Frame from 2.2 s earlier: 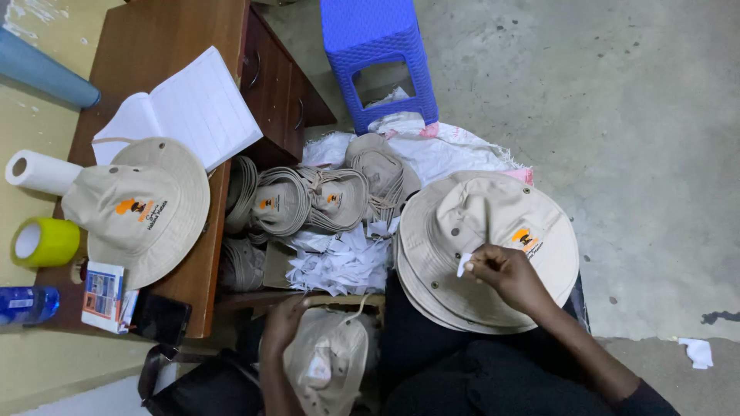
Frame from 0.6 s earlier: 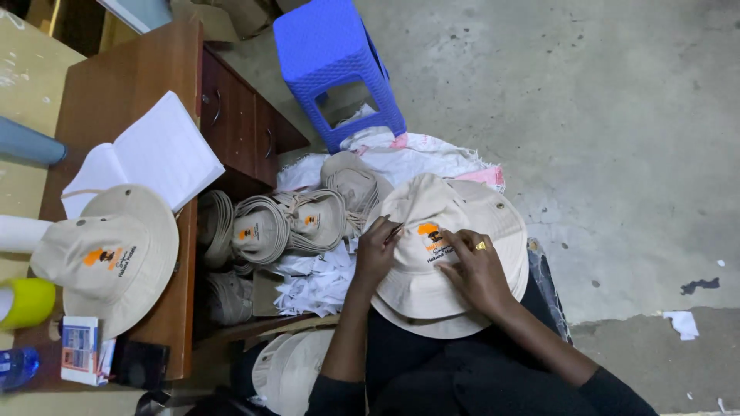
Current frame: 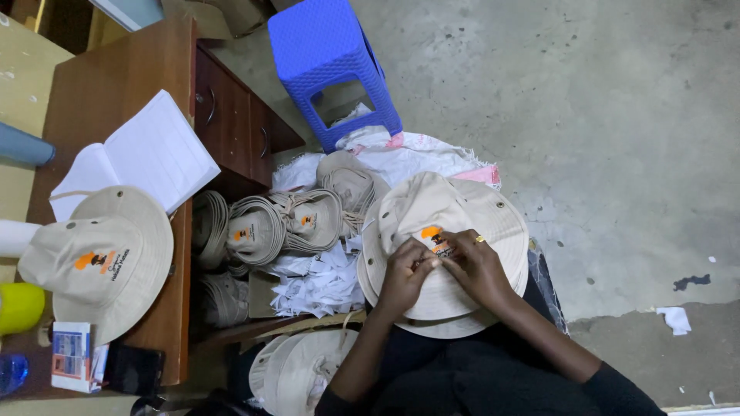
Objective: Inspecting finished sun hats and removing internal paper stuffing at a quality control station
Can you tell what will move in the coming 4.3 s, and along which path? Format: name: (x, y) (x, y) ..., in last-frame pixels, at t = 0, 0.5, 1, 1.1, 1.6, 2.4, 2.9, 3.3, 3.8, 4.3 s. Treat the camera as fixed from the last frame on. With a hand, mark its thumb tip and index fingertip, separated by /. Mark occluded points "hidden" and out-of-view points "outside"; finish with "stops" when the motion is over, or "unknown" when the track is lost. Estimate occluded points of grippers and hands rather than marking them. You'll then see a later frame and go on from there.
small dark thread snips: (419, 263) (444, 287) (413, 246) (419, 250) (420, 244) (422, 245) (430, 252) (435, 247) (427, 251) (430, 254)
left hand: (439, 258)/(434, 262) (441, 283)/(451, 282) (413, 256)/(408, 234) (423, 259)/(413, 237) (422, 252)/(413, 238) (427, 250)/(414, 232) (433, 262)/(425, 246) (439, 255)/(430, 239) (433, 260)/(421, 241) (431, 263)/(428, 247)
right hand: (439, 261)/(441, 242) (451, 246)/(436, 255) (451, 253)/(440, 264) (455, 250)/(442, 262) (442, 258)/(435, 268) (450, 258)/(447, 277) (451, 266)/(453, 289) (449, 270)/(454, 292) (454, 270)/(462, 293) (456, 266)/(465, 287)

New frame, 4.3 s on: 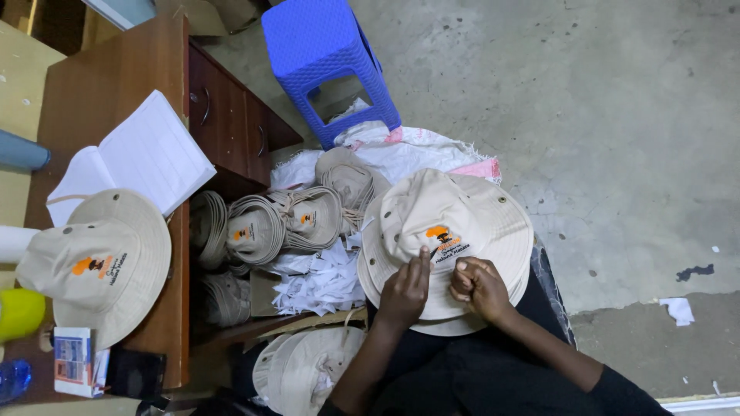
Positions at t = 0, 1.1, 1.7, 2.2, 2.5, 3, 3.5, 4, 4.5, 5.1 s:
beige sun hat with orange logo: (446, 243) (453, 251) (453, 247) (443, 258) (443, 260) (441, 262) (438, 262) stops
small dark thread snips: (430, 254) hidden (409, 274) (426, 276) (429, 283) (425, 281) (425, 290) (421, 293) stops
left hand: (431, 263)/(429, 247) (387, 241)/(388, 251) (418, 278)/(403, 252) (429, 287)/(434, 255) (434, 295)/(434, 263) (431, 289)/(427, 263) (422, 301)/(428, 276) (424, 302)/(422, 276) (417, 300)/(415, 286) (424, 304)/(419, 285)
right hand: (457, 266)/(467, 286) (546, 220)/(505, 217) (479, 271)/(475, 244) (462, 255)/(448, 252) (468, 257)/(452, 254) (474, 261)/(458, 262) (471, 271)/(458, 271) (467, 283)/(450, 277) (473, 274)/(450, 265) (474, 276)/(451, 271)

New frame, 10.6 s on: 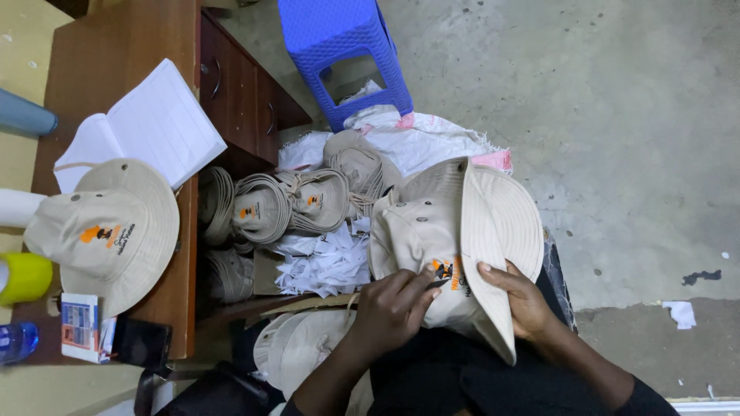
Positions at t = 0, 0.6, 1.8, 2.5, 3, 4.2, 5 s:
small dark thread snips: (435, 282) (441, 274) (439, 279) (434, 276) (434, 278) (439, 301) (441, 290)
left hand: (436, 288)/(434, 272) (443, 284)/(438, 262) (438, 290)/(439, 265) (434, 283)/(436, 266) (432, 287)/(434, 270) (441, 310)/(436, 292) (444, 298)/(436, 279)

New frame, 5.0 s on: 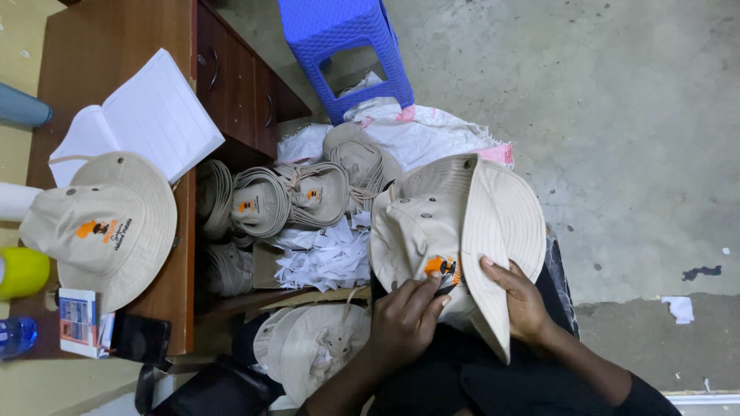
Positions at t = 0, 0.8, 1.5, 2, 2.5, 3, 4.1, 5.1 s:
left hand: (446, 296)/(438, 277) (442, 291)/(441, 274) (445, 295)/(441, 277) (439, 292)/(439, 276) (431, 290)/(440, 277) (441, 293)/(437, 272) stops
right hand: (488, 264)/(481, 259) (485, 259)/(481, 255) (484, 261)/(480, 258) (485, 267)/(476, 259) (483, 273)/(477, 260) (478, 260)/(467, 254) (484, 263)/(474, 259) (481, 260)/(463, 261)

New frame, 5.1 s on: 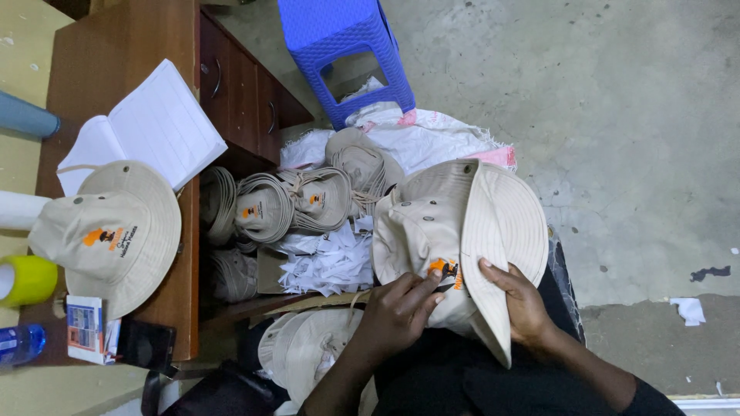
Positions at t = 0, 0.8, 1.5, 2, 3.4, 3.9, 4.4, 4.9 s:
small dark thread snips: (442, 285) (441, 281) (437, 277) (442, 281) (434, 277) (438, 275) (433, 272) (436, 267)
left hand: (440, 296)/(440, 274) (438, 294)/(436, 272) (433, 288)/(434, 269) (438, 293)/(437, 272) (427, 290)/(431, 271) (436, 289)/(432, 269) (436, 285)/(428, 263) (437, 279)/(430, 256)
right hand: (481, 262)/(464, 263) (481, 267)/(466, 263) (483, 280)/(478, 269) (482, 267)/(461, 263) (482, 267)/(474, 264) (482, 273)/(471, 271) (470, 317)/(486, 241) (468, 307)/(486, 230)

